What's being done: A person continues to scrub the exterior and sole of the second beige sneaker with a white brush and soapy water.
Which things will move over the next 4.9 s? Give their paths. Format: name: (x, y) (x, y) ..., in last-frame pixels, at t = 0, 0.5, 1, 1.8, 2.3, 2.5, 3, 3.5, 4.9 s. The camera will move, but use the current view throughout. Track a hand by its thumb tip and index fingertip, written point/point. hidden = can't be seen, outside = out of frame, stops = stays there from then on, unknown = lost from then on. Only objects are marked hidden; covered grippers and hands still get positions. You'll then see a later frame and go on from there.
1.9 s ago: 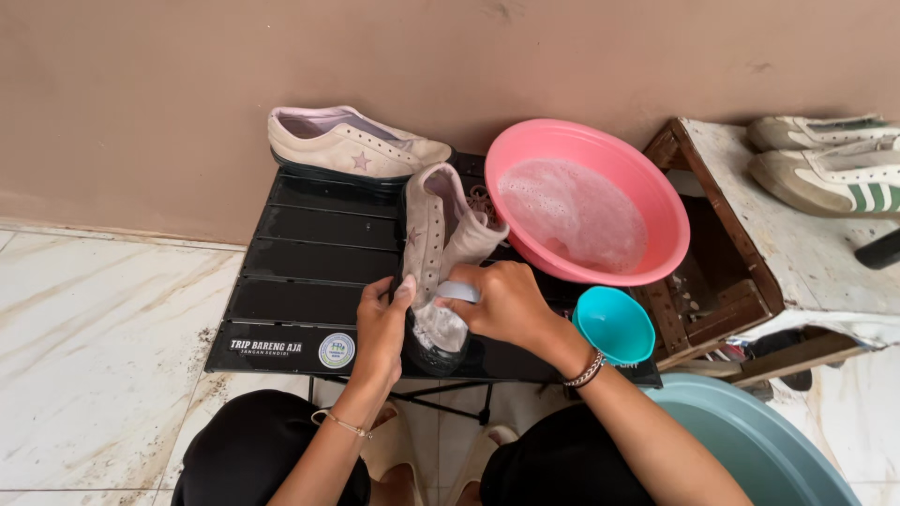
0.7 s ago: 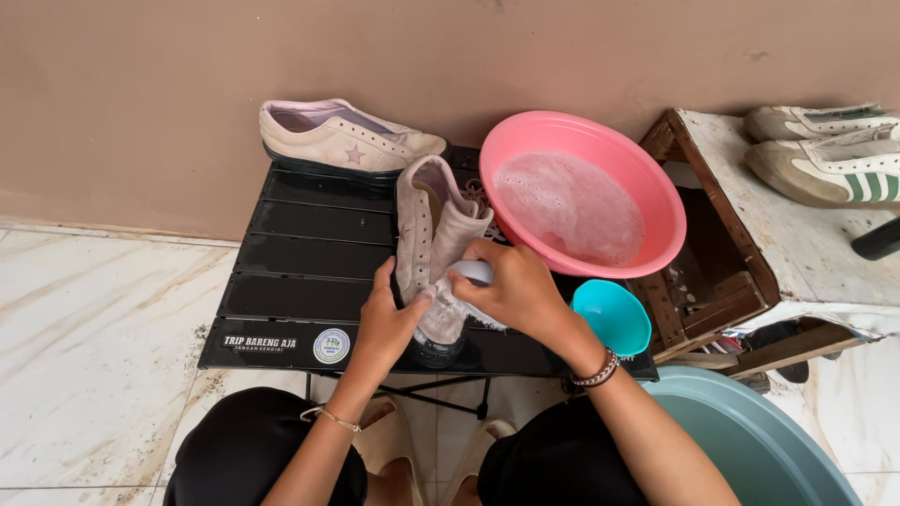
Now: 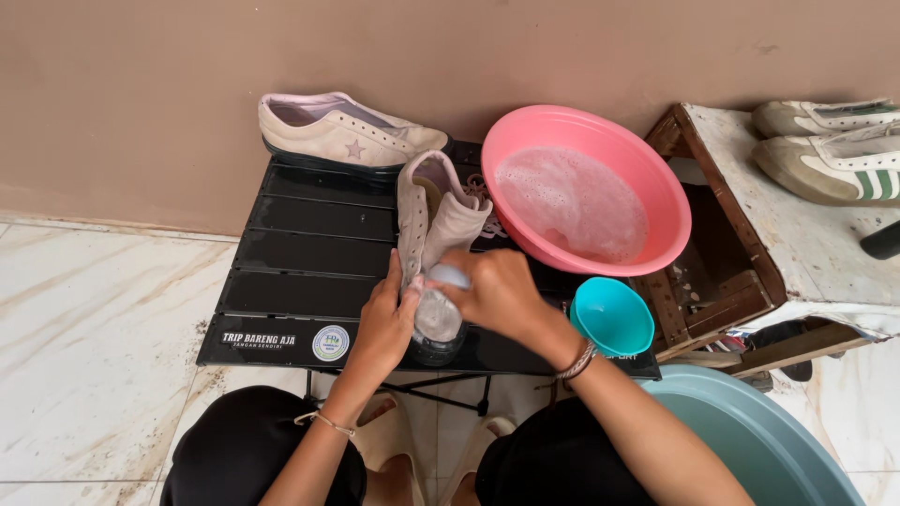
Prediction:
white scrub brush: (447, 278) (433, 316) (456, 297) (450, 340) (454, 294) (455, 294) (571, 201) (537, 220) (439, 325)
left hand: (417, 277)/(396, 251) (399, 272)/(393, 252) (401, 271)/(391, 254) (415, 285)/(387, 258) (425, 280)/(395, 255) (426, 279)/(395, 257) (442, 281)/(414, 247) (415, 247)/(410, 249) (433, 261)/(429, 255)
right hand: (437, 287)/(440, 270) (418, 333)/(412, 311) (447, 312)/(444, 293) (437, 358)/(425, 338) (445, 307)/(445, 289) (444, 308)/(444, 291) (551, 204)/(571, 194) (522, 224)/(526, 205) (421, 343)/(415, 327)

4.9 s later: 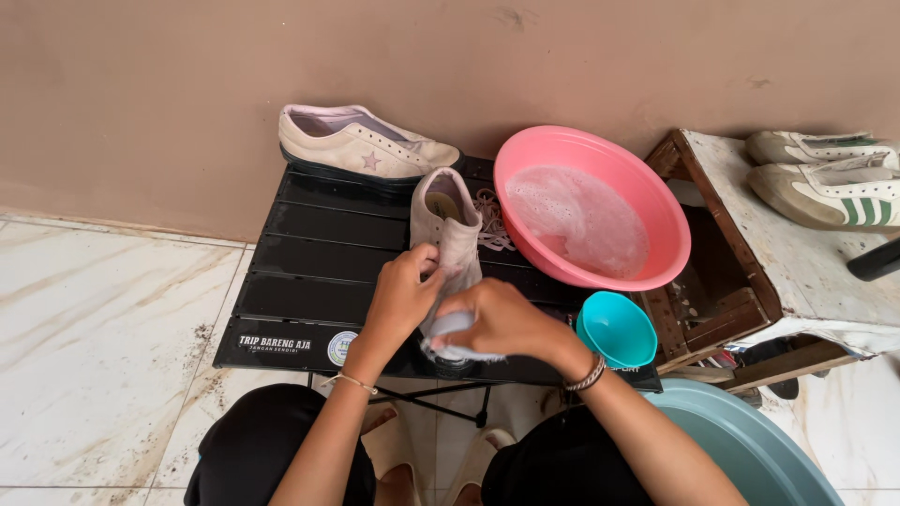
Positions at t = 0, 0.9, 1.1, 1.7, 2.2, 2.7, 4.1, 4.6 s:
white scrub brush: (456, 330) (459, 316) (479, 302) (402, 298) (446, 291) (432, 289) (463, 324) (438, 293)
left hand: (449, 269)/(444, 264) (445, 260)/(433, 244) (441, 279)/(429, 272) (393, 281)/(385, 289) (464, 289)/(451, 291) (457, 288)/(425, 296) (488, 330)/(465, 332) (458, 274)/(432, 280)
right hand: (438, 348)/(432, 332) (438, 313)/(441, 296) (472, 267)/(464, 281) (465, 308)/(483, 279) (471, 285)/(479, 259) (473, 282)/(473, 295) stops

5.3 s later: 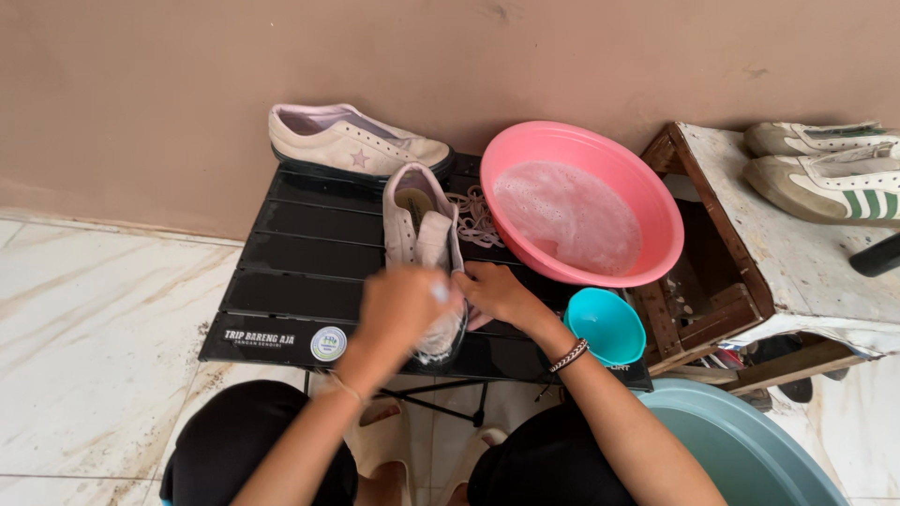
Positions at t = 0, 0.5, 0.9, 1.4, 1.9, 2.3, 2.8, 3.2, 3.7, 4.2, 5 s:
white scrub brush: (439, 294) (418, 291) (424, 317) (416, 301) (435, 319) (421, 340) (405, 283) (420, 281) (434, 333) (447, 333) (440, 336)
left hand: (457, 300)/(441, 298) (421, 285)/(413, 273) (440, 297)/(430, 290) (429, 295)/(429, 286) (444, 318)/(446, 304) (443, 324)/(444, 310) (417, 279)/(411, 268) (429, 281)/(422, 271) (447, 324)/(451, 305) (461, 334)/(461, 317) (448, 330)/(446, 315)

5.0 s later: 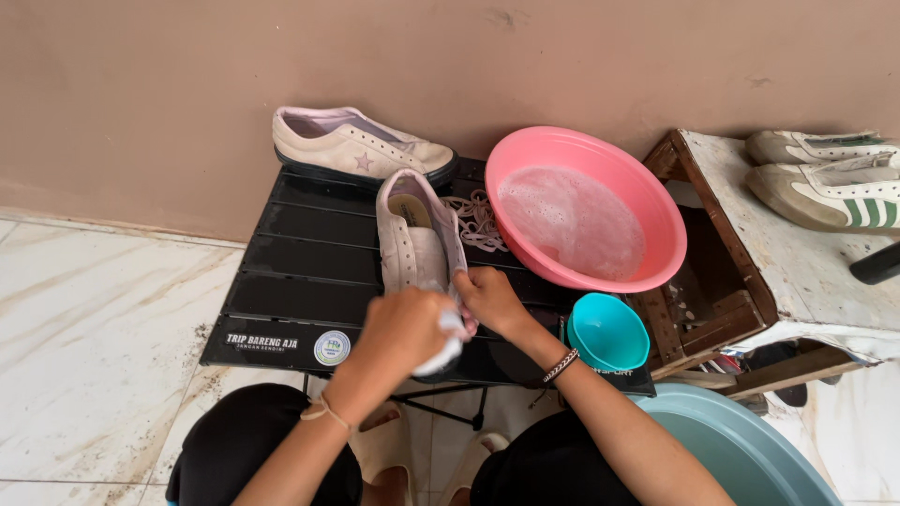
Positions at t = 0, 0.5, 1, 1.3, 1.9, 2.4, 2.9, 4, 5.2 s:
white scrub brush: (444, 342) (445, 337) (459, 341) (448, 319) (426, 311) (451, 331) (433, 305) (479, 273) (475, 298)
left hand: (452, 335)/(450, 320) (448, 337)/(449, 325) (473, 339)/(470, 326) (449, 311)/(446, 300) (434, 299)/(429, 287) (457, 326)/(458, 314) (438, 295)/(440, 283) (433, 291)/(411, 251) (402, 264)/(390, 253)
right hand: (457, 277)/(461, 307) (455, 276)/(456, 306) (459, 275)/(464, 300) (454, 275)/(455, 305) (456, 276)/(458, 305) (454, 280)/(458, 309) (455, 278)/(454, 309) (473, 255)/(471, 261) (455, 283)/(458, 278)

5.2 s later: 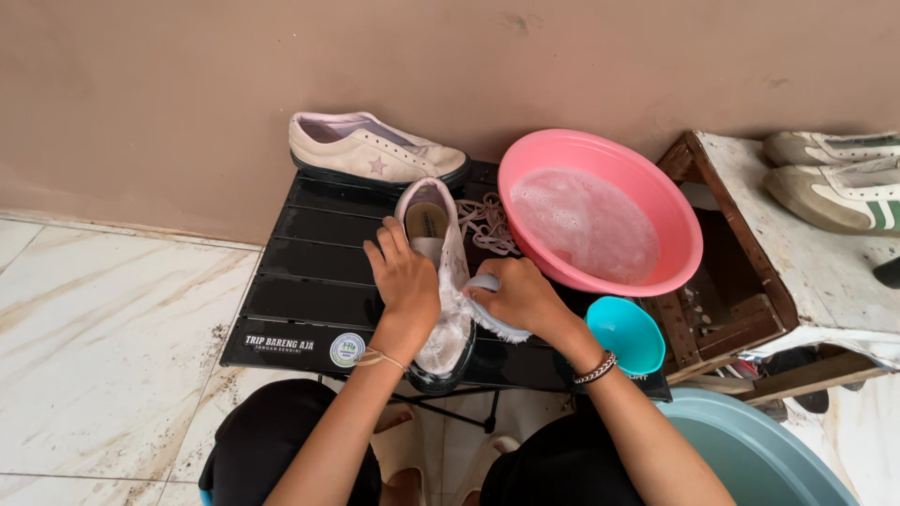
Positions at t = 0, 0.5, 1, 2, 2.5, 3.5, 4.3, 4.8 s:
white scrub brush: (489, 302) (501, 282) (446, 289) (468, 259) (473, 256) (450, 284) (659, 348) (539, 322)
left hand: (416, 268)/(404, 257) (433, 288)/(436, 260) (430, 248)/(431, 253) (433, 239)/(441, 239) (436, 250)/(432, 243) (412, 229)/(436, 249) (453, 258)/(454, 251) (435, 262)/(435, 255)
right hand: (470, 287)/(472, 283) (480, 264)/(483, 259) (435, 294)/(436, 279) (453, 256)/(456, 249) (451, 256)/(458, 249) (426, 283)/(429, 275) (597, 336)/(604, 326) (501, 288)/(511, 281)

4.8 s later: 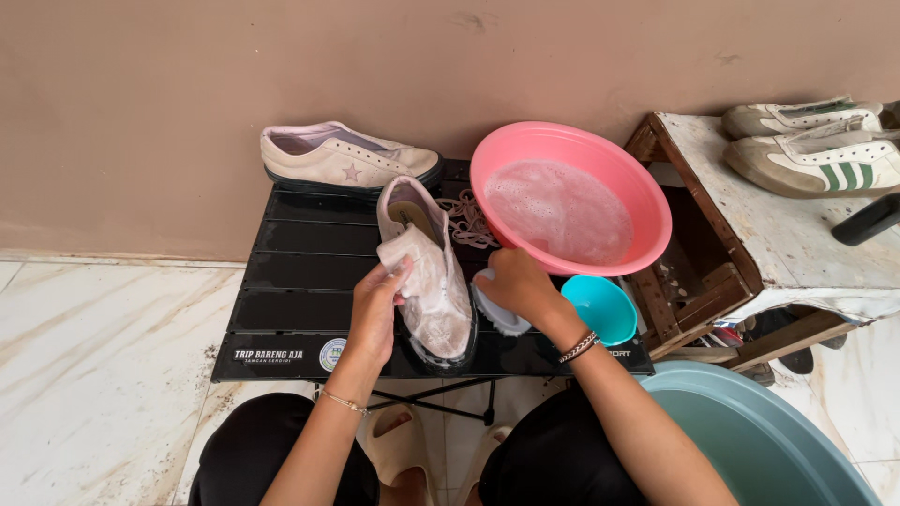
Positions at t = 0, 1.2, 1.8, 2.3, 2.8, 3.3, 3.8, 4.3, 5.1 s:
beige sneaker with star: (427, 273) hidden hidden (161, 347) (336, 299) (409, 289) (422, 285) stops
white scrub brush: (496, 304) (245, 333) (245, 333) (245, 333) (245, 333) (245, 333) (584, 339) (488, 283) (395, 246)
small teal bowl: (600, 309) (521, 359) (489, 371) (509, 318) (525, 296) (590, 322) stops
right hand: (479, 280)/(489, 273) (553, 358)/(543, 329) (516, 375)/(508, 348) (539, 325)/(522, 304) (555, 311)/(540, 290) (509, 299)/(512, 279) (594, 314)/(590, 294) (483, 265)/(514, 253) (417, 256)/(447, 257)

